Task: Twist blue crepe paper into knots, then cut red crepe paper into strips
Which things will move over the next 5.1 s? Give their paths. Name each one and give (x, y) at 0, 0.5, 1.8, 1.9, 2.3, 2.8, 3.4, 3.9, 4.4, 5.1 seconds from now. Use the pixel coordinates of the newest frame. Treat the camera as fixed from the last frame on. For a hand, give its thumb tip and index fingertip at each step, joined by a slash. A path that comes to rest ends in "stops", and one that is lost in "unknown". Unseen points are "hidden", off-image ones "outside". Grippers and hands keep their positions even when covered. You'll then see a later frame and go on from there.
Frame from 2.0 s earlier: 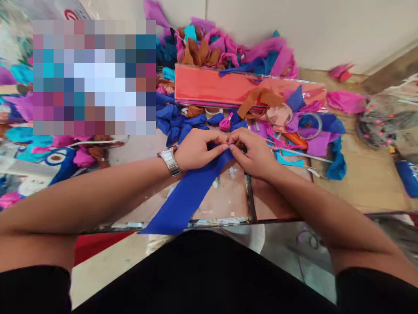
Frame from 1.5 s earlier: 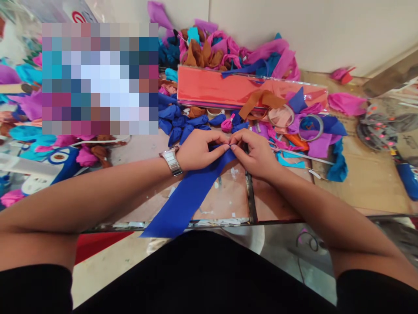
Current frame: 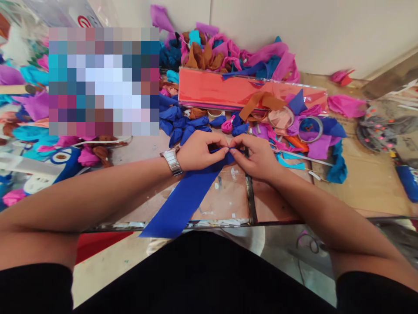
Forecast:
left hand: (228, 151)/(227, 154) (228, 151)/(227, 155) (231, 148)/(226, 154) (231, 148)/(226, 154) (230, 148)/(225, 154) (229, 152)/(226, 156) (231, 153)/(224, 157) (237, 149)/(224, 155) (236, 158)/(228, 154) (230, 153)/(227, 157)
right hand: (232, 153)/(230, 150) (233, 151)/(231, 151) (233, 147)/(232, 148) (233, 148)/(231, 148) (235, 145)/(237, 149) (232, 148)/(229, 147) (231, 151)/(228, 148) stops

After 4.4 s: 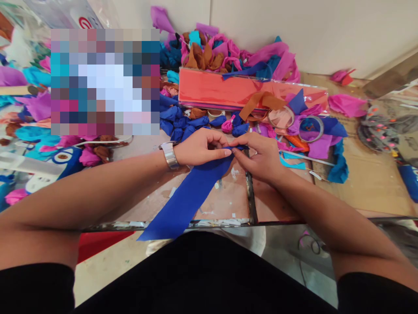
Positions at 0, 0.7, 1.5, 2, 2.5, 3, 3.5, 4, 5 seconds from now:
left hand: (236, 157)/(228, 154) (230, 152)/(227, 157) (230, 148)/(220, 157) (228, 150)/(219, 157) (228, 150)/(219, 157) (226, 148)/(219, 157) (219, 144)/(220, 153) (227, 153)/(222, 157) (233, 147)/(221, 154)

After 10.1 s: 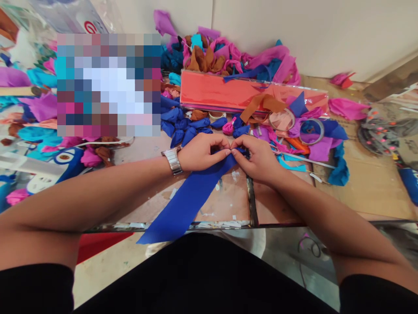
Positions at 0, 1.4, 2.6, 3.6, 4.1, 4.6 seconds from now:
long blue crepe paper strip: (193, 194) (192, 194) (193, 192) (189, 193) (187, 193) (183, 193)
left hand: (231, 152)/(227, 154) (234, 153)/(228, 155) (231, 154)/(225, 159) (233, 157)/(227, 160) (230, 155)/(220, 162) (228, 156)/(222, 162)

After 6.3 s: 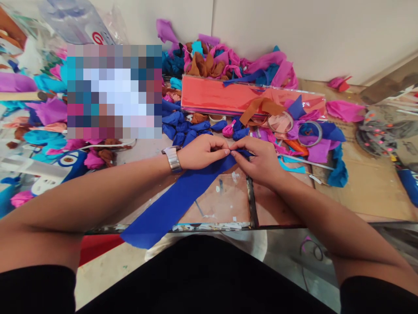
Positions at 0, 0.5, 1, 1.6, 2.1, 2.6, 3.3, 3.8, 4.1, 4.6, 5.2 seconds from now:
long blue crepe paper strip: (180, 195) (180, 196) (181, 196) (180, 196) (180, 196) (179, 197) (182, 193) (180, 184) stops
left hand: (232, 153)/(225, 160) (232, 153)/(224, 161) (233, 155)/(224, 161) (231, 156)/(227, 161) (229, 158)/(226, 159) (229, 157)/(225, 160) (230, 154)/(228, 159) (223, 154)/(223, 158) (219, 155)/(222, 160) (227, 162)/(222, 163) (228, 161)/(224, 164)

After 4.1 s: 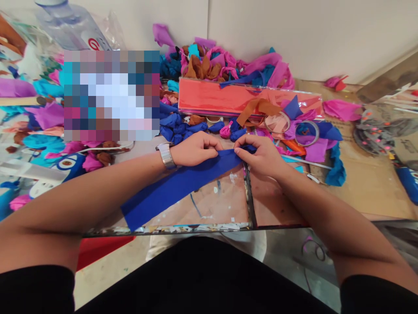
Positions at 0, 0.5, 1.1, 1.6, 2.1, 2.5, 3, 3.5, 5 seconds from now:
long blue crepe paper strip: (179, 184) (178, 185) (177, 185) (176, 186) (176, 186) (176, 186) (177, 186) (177, 188) (181, 155)
left hand: (217, 155)/(220, 161) (224, 163)/(220, 164) (225, 161)/(222, 165) (222, 161)/(223, 163) (226, 157)/(218, 163) (226, 157)/(219, 162) (226, 158)/(222, 162) (227, 157)/(224, 160) (213, 152)/(216, 154)
right hand: (237, 150)/(235, 152) (229, 158)/(228, 158) (229, 158)/(225, 156) (230, 159)/(224, 158) (229, 158)/(224, 156) (229, 157)/(225, 155) (229, 157)/(227, 157) (228, 156)/(228, 155) (235, 155)/(234, 156)

